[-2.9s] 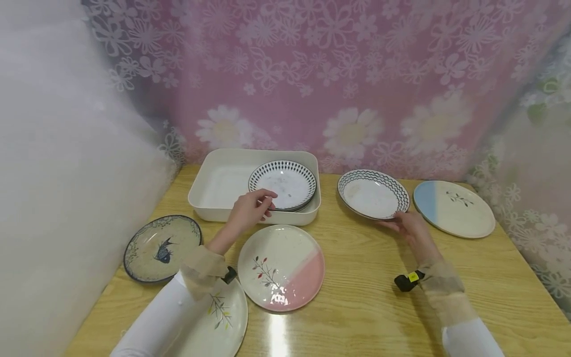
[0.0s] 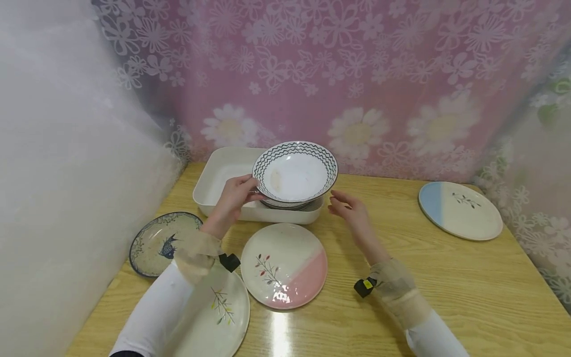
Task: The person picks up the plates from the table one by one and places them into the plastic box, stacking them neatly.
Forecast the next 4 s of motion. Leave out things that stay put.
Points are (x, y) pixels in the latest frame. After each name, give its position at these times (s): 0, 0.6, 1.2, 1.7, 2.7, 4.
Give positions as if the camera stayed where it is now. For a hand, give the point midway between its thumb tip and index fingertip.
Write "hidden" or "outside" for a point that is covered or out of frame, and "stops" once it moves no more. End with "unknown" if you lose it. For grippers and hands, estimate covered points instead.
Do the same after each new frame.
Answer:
white dish with black wavy rim: (295, 173) (282, 169) (284, 179) stops
right hand: (338, 195) (326, 199) (327, 199) (328, 199) (328, 199) (391, 196)

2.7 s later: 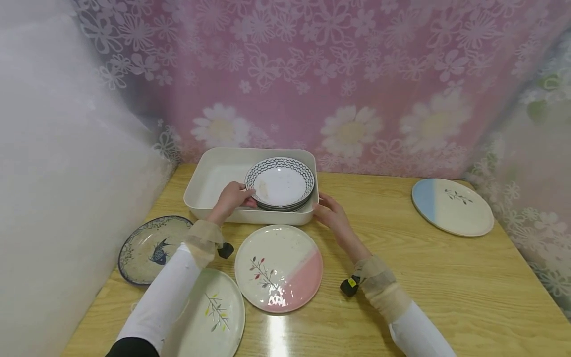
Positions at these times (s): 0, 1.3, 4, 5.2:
blue and cream plate: (452, 207) (452, 207) (442, 210) (346, 219)
left hand: (260, 193) (263, 183) (295, 228) (304, 208)
right hand: (322, 199) (385, 194) (480, 234) (392, 221)

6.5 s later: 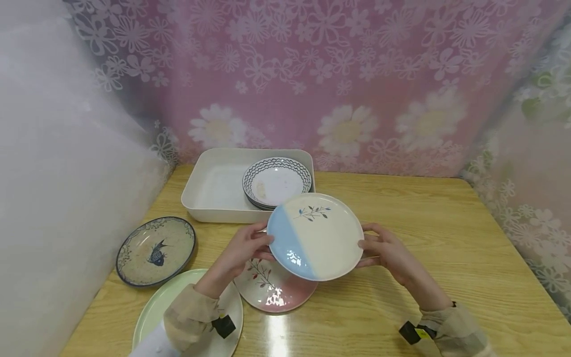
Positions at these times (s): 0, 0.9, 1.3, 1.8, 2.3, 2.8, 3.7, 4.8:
blue and cream plate: (315, 236) (302, 227) (296, 214) (285, 186) (271, 173) (271, 176) (272, 181) (278, 179)
left hand: (280, 229) (265, 219) (258, 209) (249, 189) (244, 181) (246, 181) (249, 182) (254, 183)
right hand: (361, 235) (350, 225) (344, 211) (338, 192) (324, 196) (318, 196) stops

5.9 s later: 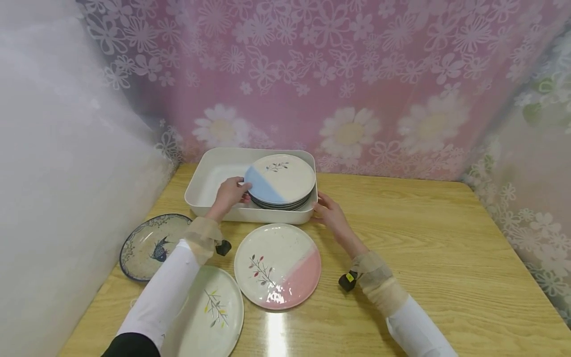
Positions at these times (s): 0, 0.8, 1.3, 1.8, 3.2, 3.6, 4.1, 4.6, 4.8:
pink and cream plate: (277, 266) (277, 266) (277, 266) (277, 266) (278, 264) (282, 244) (300, 225) (306, 242) (308, 245)
left hand: (254, 181) (250, 201) (250, 243) (250, 243) (251, 240) (248, 226) (263, 213) (273, 220) (274, 224)
right hand: (320, 196) (321, 196) (321, 196) (321, 197) (320, 201) (331, 213) (347, 218) (350, 237) (352, 239)

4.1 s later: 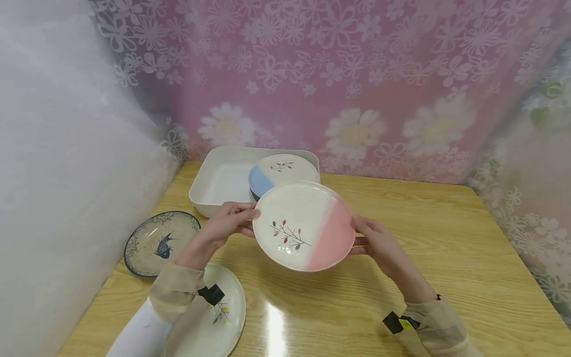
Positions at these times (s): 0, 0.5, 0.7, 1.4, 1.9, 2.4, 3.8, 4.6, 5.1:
pink and cream plate: (304, 225) (310, 242) (312, 244) (314, 227) (321, 202) (311, 185) (288, 179) (285, 178) (283, 177)
left hand: (268, 212) (277, 220) (279, 223) (261, 196) (211, 176) stops
right hand: (351, 219) (354, 238) (356, 240) (358, 225) (361, 207) (350, 190) (323, 182) (319, 180) (319, 178)

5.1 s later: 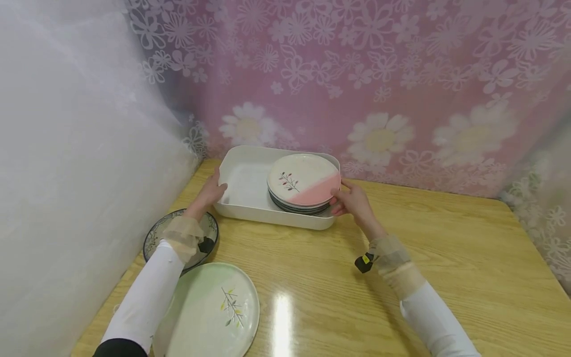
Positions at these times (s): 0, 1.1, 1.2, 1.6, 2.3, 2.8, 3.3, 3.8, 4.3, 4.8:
green and cream plate: (207, 313) (207, 313) (207, 313) (207, 313) (207, 313) (207, 317) (207, 318) (214, 315) (224, 306) (244, 253)
right hand: (341, 183) (344, 194) stops

